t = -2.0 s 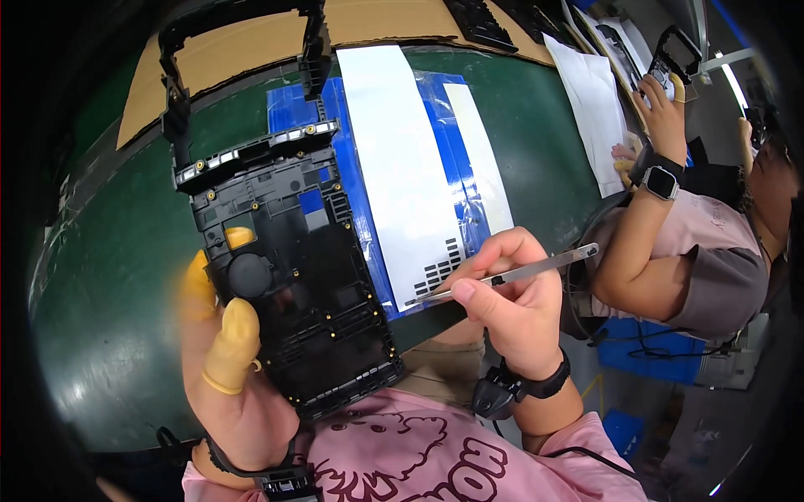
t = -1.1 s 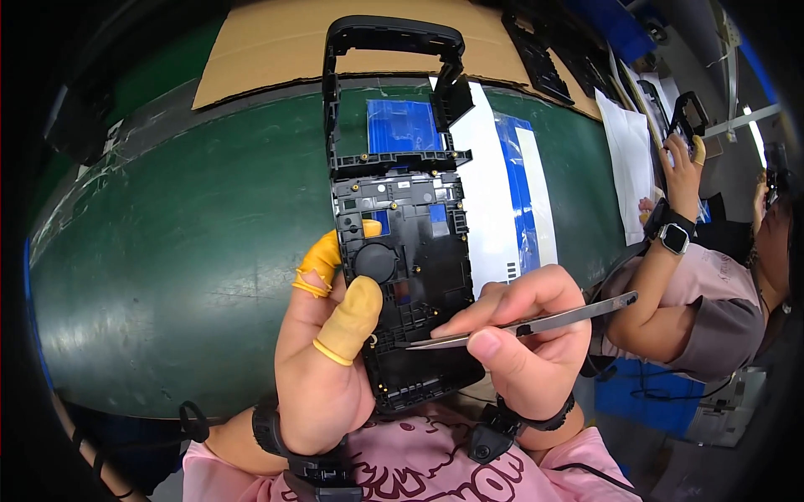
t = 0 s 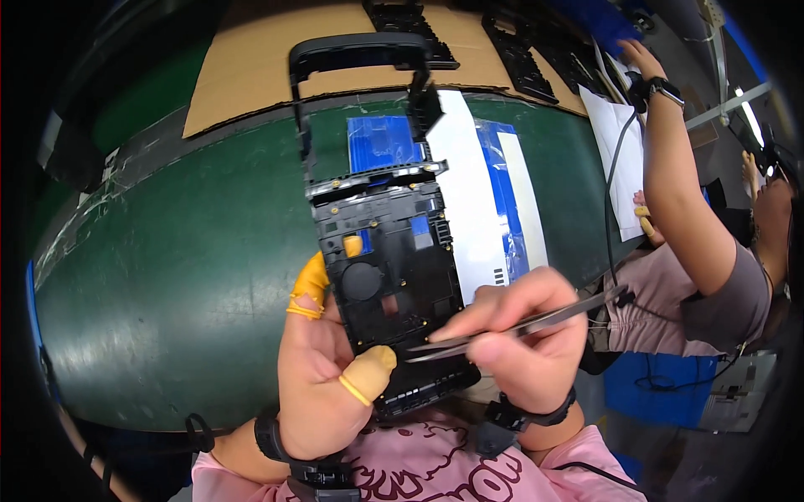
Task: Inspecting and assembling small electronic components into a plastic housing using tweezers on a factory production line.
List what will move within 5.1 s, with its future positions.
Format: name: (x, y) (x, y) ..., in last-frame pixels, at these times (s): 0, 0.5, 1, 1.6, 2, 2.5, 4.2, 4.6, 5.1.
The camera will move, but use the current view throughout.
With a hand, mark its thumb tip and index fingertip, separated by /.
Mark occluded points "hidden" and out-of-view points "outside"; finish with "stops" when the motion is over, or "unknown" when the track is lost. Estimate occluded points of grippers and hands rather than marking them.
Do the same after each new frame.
metal tweezers: (518, 329) (538, 304) (550, 295) (560, 293) (518, 303) (488, 306) (536, 337) (554, 274) (554, 272)
black plastic housing: (383, 238) (319, 248) (360, 252) (377, 241) (392, 240) (383, 246) (127, 66) hidden hidden
black plastic housing: hidden hidden hidden hidden hidden hidden (316, 9) (325, 20) (332, 257)
left hand: (395, 352)/(345, 247) (277, 319)/(284, 241) (292, 297)/(318, 245) (319, 292)/(335, 237) (329, 298)/(346, 243) (323, 304)/(341, 242) (121, 76)/(105, 82) (264, 42)/(250, 48) (171, 313)/(195, 229)
right hand: (479, 341)/(501, 314) (501, 304)/(519, 291) (510, 296)/(528, 285) (529, 297)/(547, 285) (468, 319)/(486, 290) (447, 313)/(467, 288) (521, 349)/(510, 334) (527, 273)/(536, 258) (526, 274)/(535, 261)

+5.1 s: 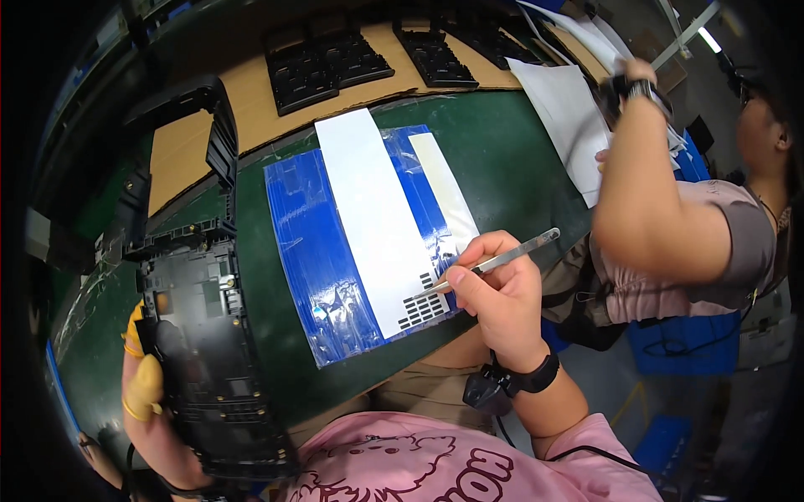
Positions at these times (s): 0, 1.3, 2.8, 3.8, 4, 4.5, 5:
metal tweezers: (487, 265) (369, 339) (481, 285) (373, 322) (370, 322) (370, 323) (383, 322)
black plastic housing: (195, 301) (272, 280) (258, 292) (280, 302) (284, 300) (281, 301) (274, 296)
left hand: (140, 351)/(152, 293) (239, 322)/(246, 279) (225, 315)/(241, 277) (245, 321)/(260, 282) (246, 324)/(260, 283) (242, 327)/(259, 282) (275, 351)/(259, 278)
right hand: (455, 274)/(464, 258) (348, 354)/(355, 325) (455, 292)/(466, 275) (344, 336)/(352, 307) (342, 331)/(357, 305) (341, 333)/(356, 307) (363, 332)/(370, 298)

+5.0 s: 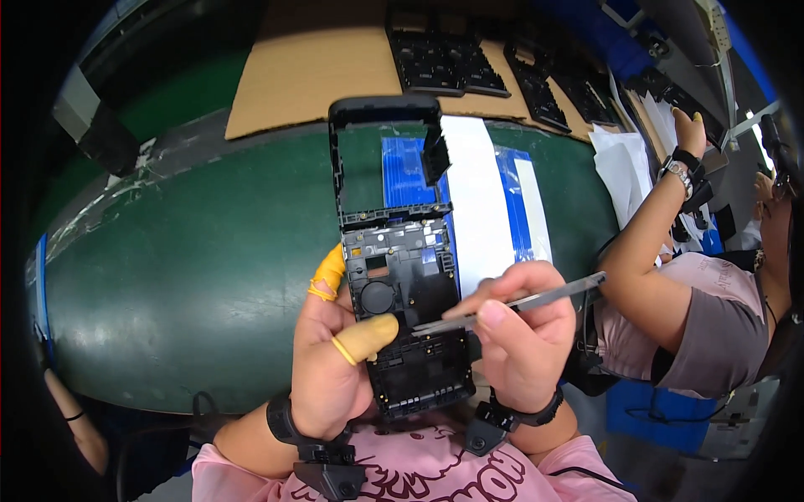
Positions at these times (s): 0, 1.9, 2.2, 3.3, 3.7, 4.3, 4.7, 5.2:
metal tweezers: (510, 306) hidden hidden (565, 290) (564, 308) (503, 314) (500, 310) (579, 292)
black plastic housing: (423, 58) (183, 88) (310, 152) (422, 224) (442, 224) (411, 228) (405, 220) (406, 214)
left hand: (388, 315)/(374, 240) (172, 91)/(172, 79) (249, 168)/(273, 146) (354, 259)/(337, 214) (374, 260)/(361, 210) (370, 270)/(348, 219) (365, 270)/(346, 219) (421, 342)/(335, 222)
right hand: (490, 311)/(501, 284) (429, 67)/(436, 66) (565, 406)/(569, 400) (538, 290)/(546, 277) (543, 310)/(555, 293) (474, 326)/(480, 299) (470, 323)/(476, 295) (552, 292)/(561, 276)

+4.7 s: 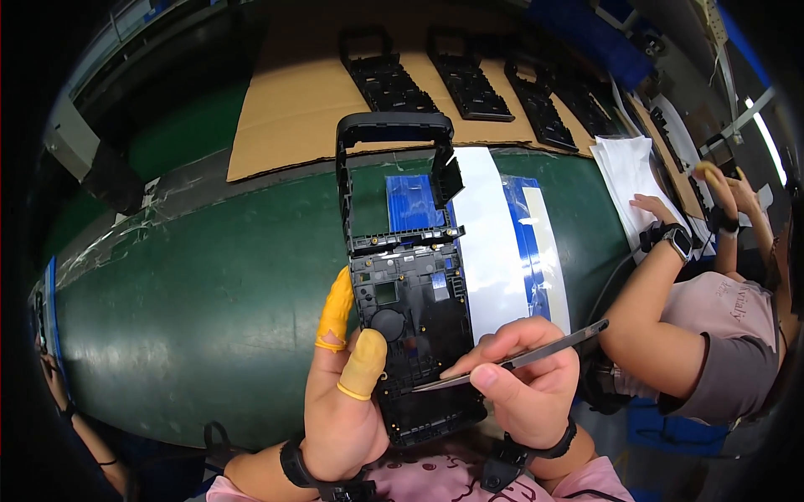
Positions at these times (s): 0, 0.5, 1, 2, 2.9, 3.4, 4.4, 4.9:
metal tweezers: (511, 361) (593, 336) (578, 330) (510, 337) (519, 336) (604, 387) (629, 417) (632, 410)
black plastic housing: (410, 289) (401, 285) (386, 284) (405, 295) (400, 289) (220, 88) hidden hidden
black plastic housing: (386, 82) (386, 82) (386, 82) (386, 82) (386, 82) (386, 82) (343, 89) (285, 362)
left hand: (373, 330)/(353, 270) (430, 403)/(341, 276) (335, 316)/(343, 267) (362, 337)/(353, 276) (381, 350)/(353, 273) (198, 89)/(195, 67) (297, 77)/(291, 81) (154, 332)/(184, 276)
right hand: (480, 375)/(487, 347) (565, 337)/(575, 320) (551, 336)/(558, 317) (472, 347)/(481, 325) (481, 349)/(485, 318) (586, 386)/(600, 372) (616, 434)/(619, 421) (618, 429)/(623, 415)

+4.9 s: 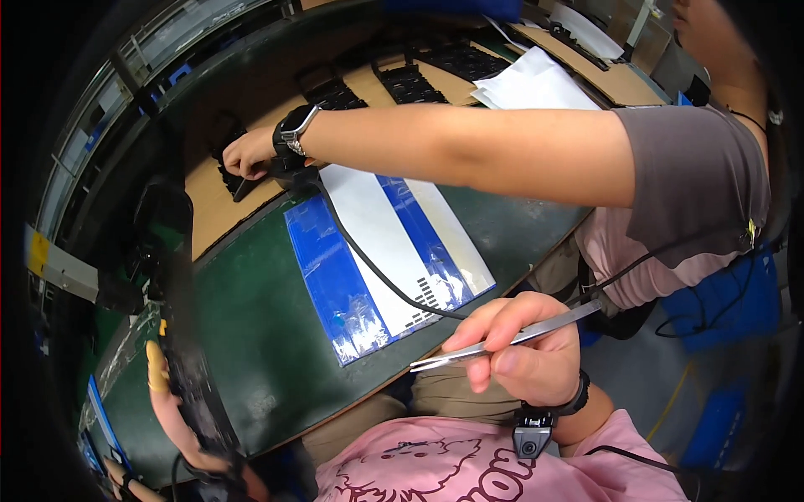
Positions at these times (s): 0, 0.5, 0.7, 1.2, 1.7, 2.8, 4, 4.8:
metal tweezers: (509, 338) (465, 329) (454, 317) (469, 266) (472, 252) (372, 331) (461, 260) (468, 249)
black plastic housing: (182, 333) (253, 290) (269, 287) (290, 295) (300, 289) (290, 297) (263, 296) (285, 294)
left hand: (158, 365)/(168, 328) (222, 340)/(242, 307) (240, 338)/(253, 309) (264, 340)/(272, 307) (259, 344)/(274, 315) (281, 326)/(276, 294) (281, 363)/(247, 302) (275, 330)/(272, 296)
right hand: (499, 363)/(491, 346) (464, 342)/(452, 323) (456, 325)/(446, 309) (449, 267)/(455, 261) (452, 253)/(456, 246) (359, 347)/(359, 326) (442, 261)/(447, 247) (456, 252)/(458, 237)

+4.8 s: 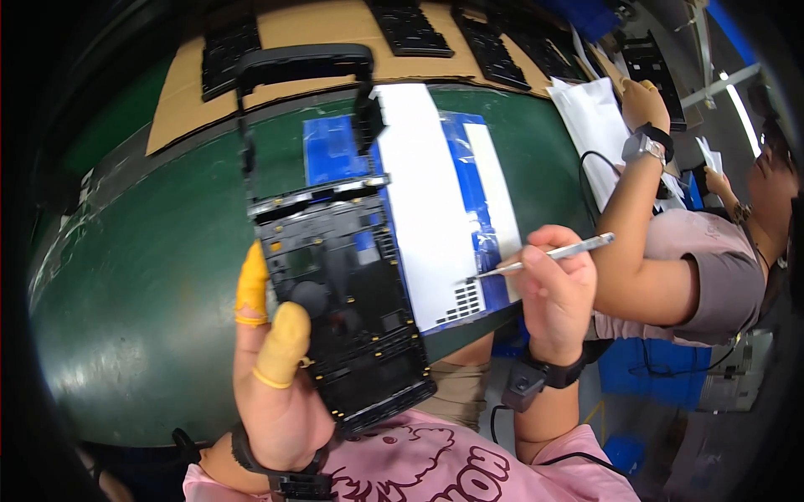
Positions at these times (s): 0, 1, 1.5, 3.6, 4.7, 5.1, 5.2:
metal tweezers: (546, 255) (455, 308) (495, 306) hidden (559, 253) (559, 257) (552, 254)
black plastic housing: (229, 53) (229, 53) (229, 53) (229, 53) (69, 301) (382, 273) (358, 263)
left hand: (290, 306)/(276, 237) (291, 311)/(294, 235) (323, 327)/(305, 241) unknown
right hand: (534, 253)/(538, 236) (421, 320)/(425, 284) (489, 305)/(492, 271) unknown

